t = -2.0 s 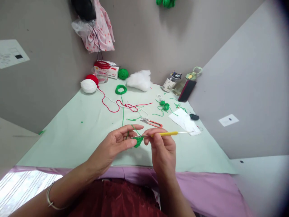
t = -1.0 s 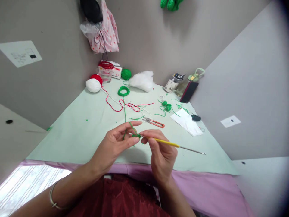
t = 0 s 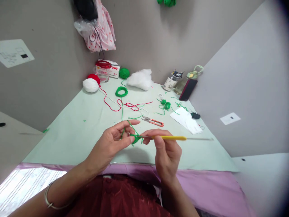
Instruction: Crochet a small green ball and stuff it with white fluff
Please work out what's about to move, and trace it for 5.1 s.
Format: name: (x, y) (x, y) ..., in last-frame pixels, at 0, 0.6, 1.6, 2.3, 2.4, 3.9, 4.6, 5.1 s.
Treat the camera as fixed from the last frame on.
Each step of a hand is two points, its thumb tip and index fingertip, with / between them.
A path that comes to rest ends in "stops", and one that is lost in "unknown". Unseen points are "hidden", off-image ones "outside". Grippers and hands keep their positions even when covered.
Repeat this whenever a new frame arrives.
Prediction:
yellow-handled crochet hook: (169, 138) (165, 143) (169, 137) (164, 140) (163, 145) (165, 141) (166, 132) (149, 166)
right hand: (155, 136)/(146, 135) (150, 137)/(142, 136) (155, 136)/(147, 136) (150, 136)/(142, 135) (144, 139)/(138, 135) (148, 138)/(141, 136) (156, 131)/(148, 133) (141, 146)/(134, 141)

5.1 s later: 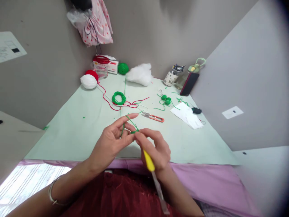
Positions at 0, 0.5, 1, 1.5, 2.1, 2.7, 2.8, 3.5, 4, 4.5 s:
yellow-handled crochet hook: (149, 160) (164, 138) (163, 132) (163, 146) (159, 145) (165, 125) (166, 124) (163, 135) (163, 132) (169, 135)
coil of green yarn: (118, 98) (118, 101) (117, 101) (117, 101) (118, 104) (117, 104) (117, 104) (116, 106) (117, 110) (117, 110)
right hand: (141, 141)/(133, 136) (145, 132)/(138, 129) (150, 128)/(144, 127) (145, 138)/(137, 133) (142, 135)/(136, 131) (155, 124)/(147, 126) (157, 124)/(148, 127) (150, 131)/(142, 130) (152, 128)/(145, 129) (151, 133)/(143, 131)

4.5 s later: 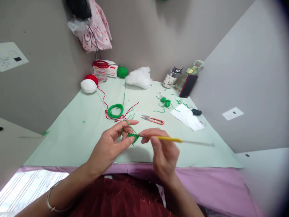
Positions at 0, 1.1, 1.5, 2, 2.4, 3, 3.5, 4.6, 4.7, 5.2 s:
yellow-handled crochet hook: (168, 139) (164, 138) (168, 147) (165, 131) (163, 154) (165, 148) (167, 130) (171, 147) (167, 142) (170, 139)
coil of green yarn: (116, 111) (116, 111) (116, 111) (116, 111) (117, 118) stops
left hand: (137, 135)/(138, 122) (139, 137)/(140, 122) (136, 131)/(138, 122) (136, 136)/(137, 124) (137, 134)/(138, 123) (138, 133)/(140, 124) (137, 133)/(138, 121) (137, 134)/(138, 128) (139, 136)/(140, 127) (136, 136)/(137, 123)
right hand: (150, 137)/(142, 135) (149, 134)/(142, 134) (148, 139)/(142, 135) (155, 131)/(147, 132) (146, 143)/(140, 137) (149, 138)/(143, 133) (156, 130)/(147, 132) (154, 139)/(147, 137) (152, 137)/(143, 135) (154, 137)/(145, 137)

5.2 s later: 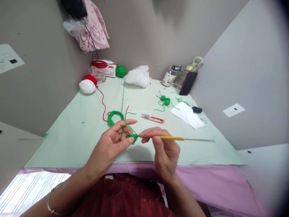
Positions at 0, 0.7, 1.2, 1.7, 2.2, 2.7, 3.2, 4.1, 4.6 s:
yellow-handled crochet hook: (169, 138) (162, 146) (165, 133) (165, 147) (167, 136) (170, 131) (164, 136) (167, 129) (168, 149)
right hand: (153, 136)/(144, 136) (142, 140)/(136, 135) (151, 130)/(145, 130) (147, 140)/(140, 135) (152, 133)/(144, 134) (155, 131)/(147, 132) (150, 133)/(143, 133) (156, 130)/(148, 133) (150, 142)/(141, 141)

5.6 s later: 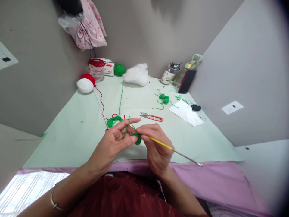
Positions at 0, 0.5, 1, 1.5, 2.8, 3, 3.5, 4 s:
yellow-handled crochet hook: (160, 143) (172, 132) (165, 125) (166, 145) (159, 157) (155, 157) (147, 157) (163, 130)
small green crochet piece: (137, 139) (133, 134) (133, 134) (131, 132) (132, 132) (134, 140) (132, 136) (134, 136)
left hand: (139, 134)/(140, 120) (136, 130)/(137, 120) (136, 131)/(136, 121) (134, 133)/(135, 125) (136, 133)/(134, 120) (137, 132)/(136, 118) (137, 131)/(136, 118) (136, 132)/(138, 123)
right hand: (144, 134)/(138, 130) (154, 130)/(146, 130) (155, 125)/(147, 128) (146, 140)/(138, 135) (141, 142)/(133, 137) (144, 140)/(136, 136) (137, 140)/(132, 133) (149, 128)/(142, 129)

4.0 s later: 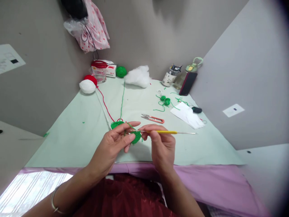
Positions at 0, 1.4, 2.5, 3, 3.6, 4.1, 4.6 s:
yellow-handled crochet hook: (164, 132) (163, 126) (163, 133) (160, 141) (170, 137) (170, 139) (163, 156)
left hand: (138, 134)/(140, 124) (138, 139)/(142, 124) (140, 135)/(141, 124) (138, 132)/(137, 119) (139, 132)/(137, 131) (139, 133)/(135, 134) (141, 135)/(136, 130)
right hand: (151, 130)/(144, 130) (157, 125)/(151, 129) (148, 132)/(141, 132) (146, 135)/(139, 133) (154, 132)/(148, 134) (154, 134)/(147, 135) (145, 141)/(139, 137)

